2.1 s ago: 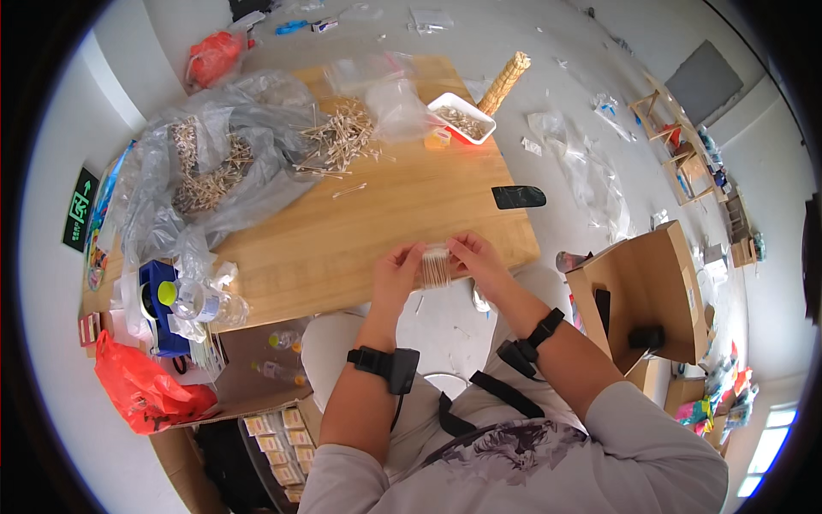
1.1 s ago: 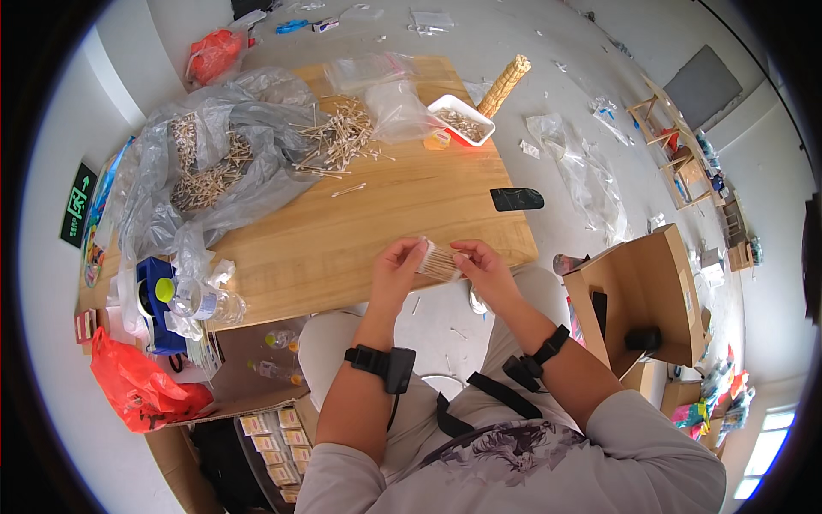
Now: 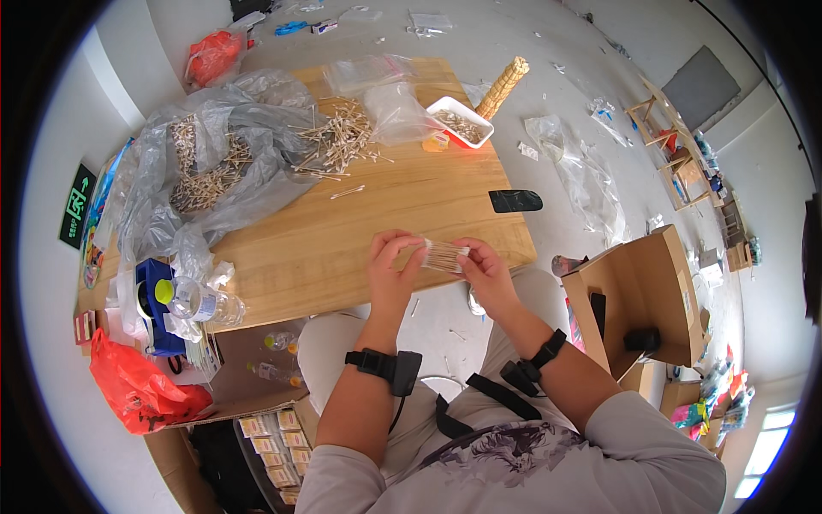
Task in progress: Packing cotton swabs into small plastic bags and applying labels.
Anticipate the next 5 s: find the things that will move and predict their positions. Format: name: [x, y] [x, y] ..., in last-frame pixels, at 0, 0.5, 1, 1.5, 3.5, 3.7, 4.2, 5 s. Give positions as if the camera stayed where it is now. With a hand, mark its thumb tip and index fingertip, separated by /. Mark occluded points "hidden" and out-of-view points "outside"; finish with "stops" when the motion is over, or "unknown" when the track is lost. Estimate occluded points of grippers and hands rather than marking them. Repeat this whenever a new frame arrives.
left hand: [424, 251]/[417, 240] [426, 256]/[420, 247] [432, 257]/[423, 246] [426, 252]/[420, 244] [433, 260]/[428, 245] [436, 262]/[432, 251] [423, 246]/[425, 248] [427, 253]/[425, 250]
right hand: [460, 258]/[454, 244] [461, 259]/[455, 246] [466, 254]/[461, 243] [460, 256]/[456, 243] [449, 252]/[448, 245] [449, 254]/[448, 249] [438, 244]/[437, 246] [440, 251]/[440, 251]

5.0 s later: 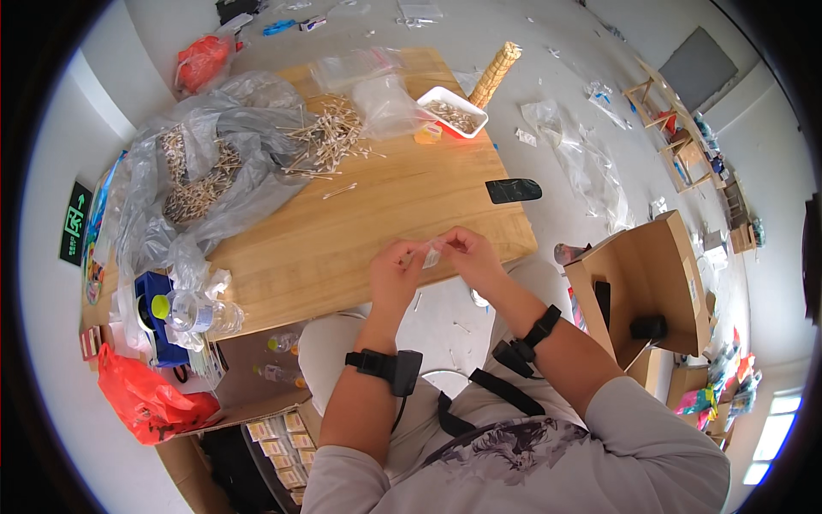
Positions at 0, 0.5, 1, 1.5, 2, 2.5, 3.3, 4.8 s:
small clear bag of cotton swabs: [432, 252] [427, 247] [433, 249] [429, 252] [431, 250] [429, 255] [454, 251] [450, 257]
left hand: [423, 249]/[421, 246] [416, 244]/[416, 242] [428, 246]/[428, 244] [414, 241]/[420, 240] [417, 241]/[420, 233] [418, 243]/[425, 246] [439, 256]/[433, 246] [440, 257]/[433, 250]
right hand: [437, 246]/[436, 246] [438, 242]/[439, 242] [441, 244]/[439, 245] [439, 261]/[437, 252] [443, 265]/[440, 260] [442, 268]/[438, 267] [450, 250]/[448, 237] [448, 257]/[450, 244]

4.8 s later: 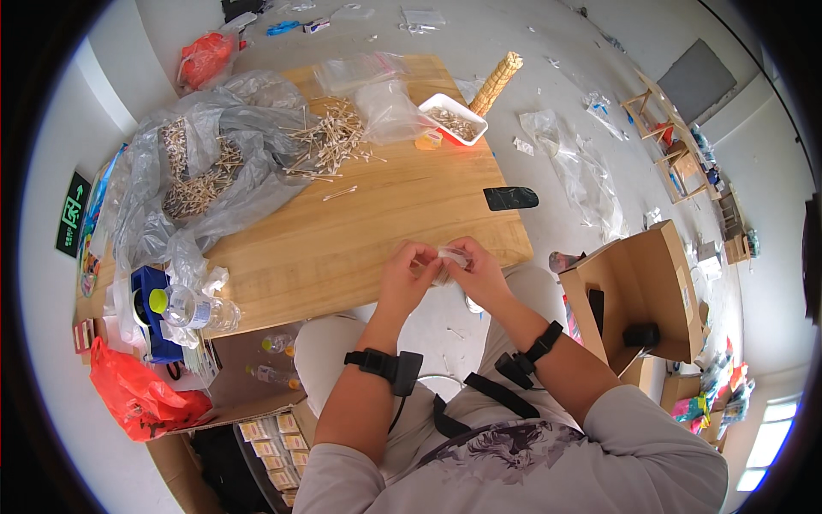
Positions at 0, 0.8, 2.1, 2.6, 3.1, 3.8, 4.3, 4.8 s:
left hand: [438, 262]/[432, 254] [433, 254]/[434, 251] [436, 262]/[437, 254] [431, 256]/[433, 247] [434, 259]/[431, 250] [426, 250]/[424, 249] [442, 258]/[436, 247] [419, 244]/[438, 249]
right hand: [446, 261]/[448, 250] [447, 257]/[448, 251] [448, 258]/[450, 241] [450, 256]/[450, 236] [445, 259]/[446, 241] [443, 257]/[440, 244] [451, 248]/[449, 243] [463, 237]/[461, 236]

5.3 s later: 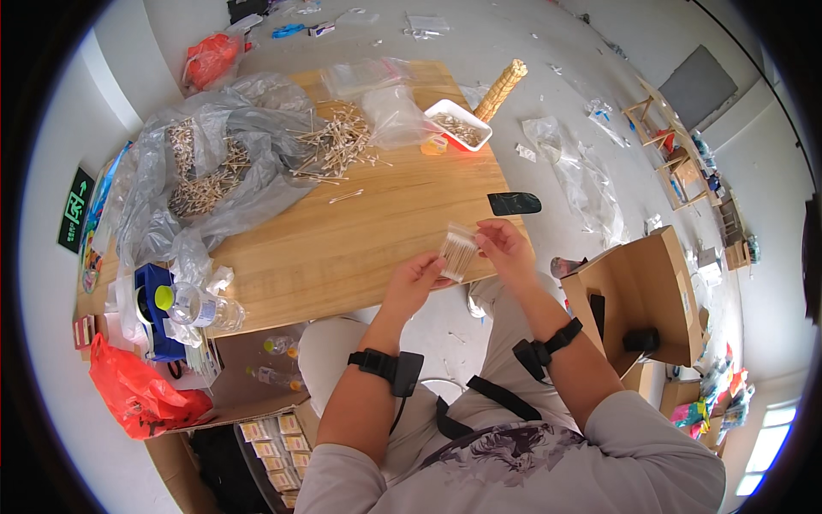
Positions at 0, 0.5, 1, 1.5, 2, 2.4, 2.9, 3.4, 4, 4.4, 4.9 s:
small clear bag of cotton swabs: [457, 254] [449, 257] [450, 257] [447, 257] [437, 252] [418, 249] [422, 248] [428, 251] stops
left hand: [441, 261]/[450, 255] [451, 272]/[449, 256] [451, 271]/[448, 257] [447, 272]/[444, 255] [428, 249]/[429, 240] [400, 247]/[402, 242] [407, 242]/[410, 240] [414, 246]/[416, 244] [418, 246]/[421, 243] stops
right hand: [479, 237]/[479, 228] [472, 249]/[474, 240] [473, 247]/[473, 240] [468, 249]/[469, 239] [462, 245]/[458, 247] [460, 192]/[458, 187] [450, 141]/[434, 135] [435, 141]/[430, 132] [422, 155]/[412, 146] [426, 163]/[420, 154] [424, 150]/[425, 131]

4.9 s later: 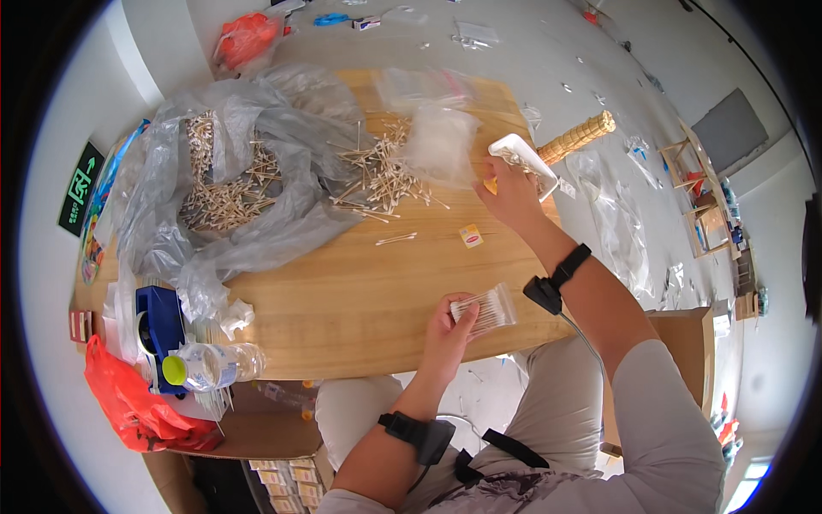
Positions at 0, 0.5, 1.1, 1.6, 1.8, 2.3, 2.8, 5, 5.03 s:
small clear bag of cotton swabs: [484, 311] [486, 312] [481, 312] [480, 310] [478, 305] [482, 342] [540, 454] [547, 471] [547, 473]
small yellow paper label: [470, 235] [470, 235] [470, 236] [480, 231] [506, 252] [590, 368] [630, 459] [586, 477] [585, 479]
stack of empty clear plastic bags: [443, 145] [465, 141] stops
left hand: [474, 306]/[472, 300] [475, 305]/[474, 300] [466, 307]/[466, 300] [466, 305]/[466, 299] [466, 302]/[463, 294] [485, 343]/[476, 327] [544, 452]/[540, 424] [555, 470]/[557, 442] [556, 471]/[558, 443]
right hand: [483, 190]/[487, 168] [520, 153]/[516, 138] [474, 243]/[474, 222] [479, 238]/[482, 219] [505, 257]/[508, 235] [581, 360]/[581, 349] [618, 439]/[623, 427] [572, 463]/[582, 441] [572, 464]/[582, 441]

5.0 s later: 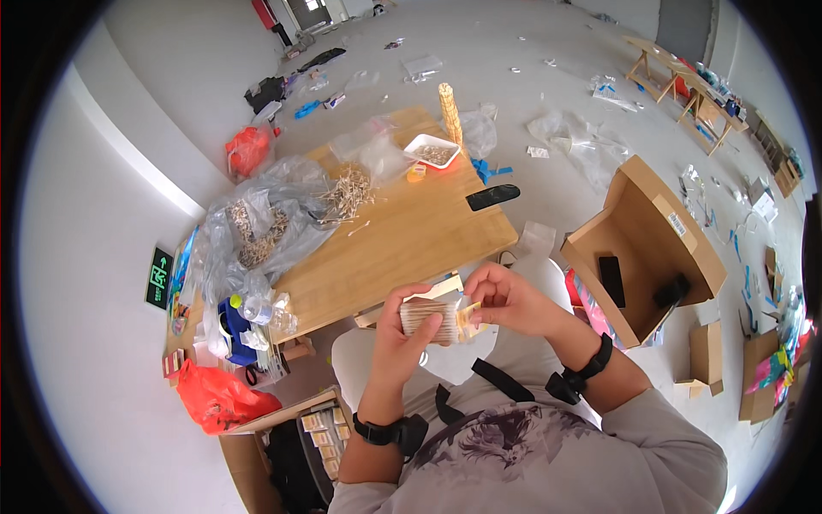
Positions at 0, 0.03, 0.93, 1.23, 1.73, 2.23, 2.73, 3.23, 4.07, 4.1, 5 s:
small clear bag of cotton swabs: [435, 320] [435, 321] [430, 317] [431, 312] [428, 311] [426, 312] [430, 310] [436, 309] [442, 315] [444, 314] [426, 296]
small yellow paper label: [470, 320] [470, 321] [464, 314] [462, 308] [461, 308] [458, 308] [438, 310] [438, 311] [442, 318] [442, 318] [422, 301]
left hand: [437, 315]/[425, 288] [438, 316]/[426, 288] [435, 312]/[423, 300] [446, 315]/[427, 289] [445, 312]/[421, 284] [443, 314]/[419, 282] [444, 312]/[426, 285] [384, 299]/[427, 277] [433, 308]/[437, 286] [432, 307]/[439, 287] [422, 296]/[414, 283]
right hand: [471, 319]/[467, 293] [471, 319]/[467, 294] [466, 317]/[472, 293] [464, 309]/[467, 279] [466, 306]/[468, 304] [465, 306]/[466, 302] [459, 314]/[462, 306] [449, 308]/[447, 274] [459, 325]/[440, 289] [460, 326]/[440, 290] [463, 292]/[457, 277]

